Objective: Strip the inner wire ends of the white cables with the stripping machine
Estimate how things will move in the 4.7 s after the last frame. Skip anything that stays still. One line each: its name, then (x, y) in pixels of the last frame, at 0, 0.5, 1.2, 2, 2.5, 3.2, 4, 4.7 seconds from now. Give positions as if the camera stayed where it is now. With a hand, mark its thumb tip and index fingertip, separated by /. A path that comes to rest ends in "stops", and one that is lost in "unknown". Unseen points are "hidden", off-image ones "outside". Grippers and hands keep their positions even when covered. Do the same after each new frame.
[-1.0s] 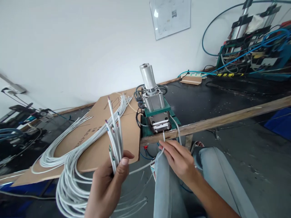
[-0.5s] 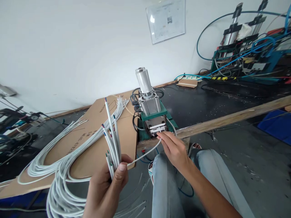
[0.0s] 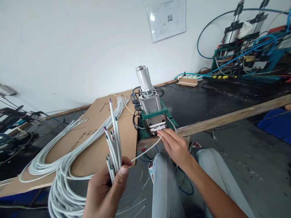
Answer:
bundle of white cables: (115, 159) (120, 164) (136, 168) (129, 163) (130, 171) (135, 174) (124, 179) (125, 180)
single white cable: (155, 144) (156, 157) (151, 166) (144, 178) (138, 186) (144, 188) (135, 189) (136, 191)
left hand: (126, 162)/(129, 166) (126, 171)/(129, 166) (139, 177)/(143, 179) (132, 169)/(136, 175) (138, 177)/(139, 182) (135, 191)/(140, 194) (135, 179)/(133, 194) (136, 182)/(133, 194)
right hand: (162, 136)/(155, 132) (160, 146)/(154, 143) (149, 190)/(140, 187) (150, 170)/(147, 174) (138, 184)/(135, 195) (139, 189)/(144, 202) (135, 186)/(132, 199) (134, 186)/(134, 198)

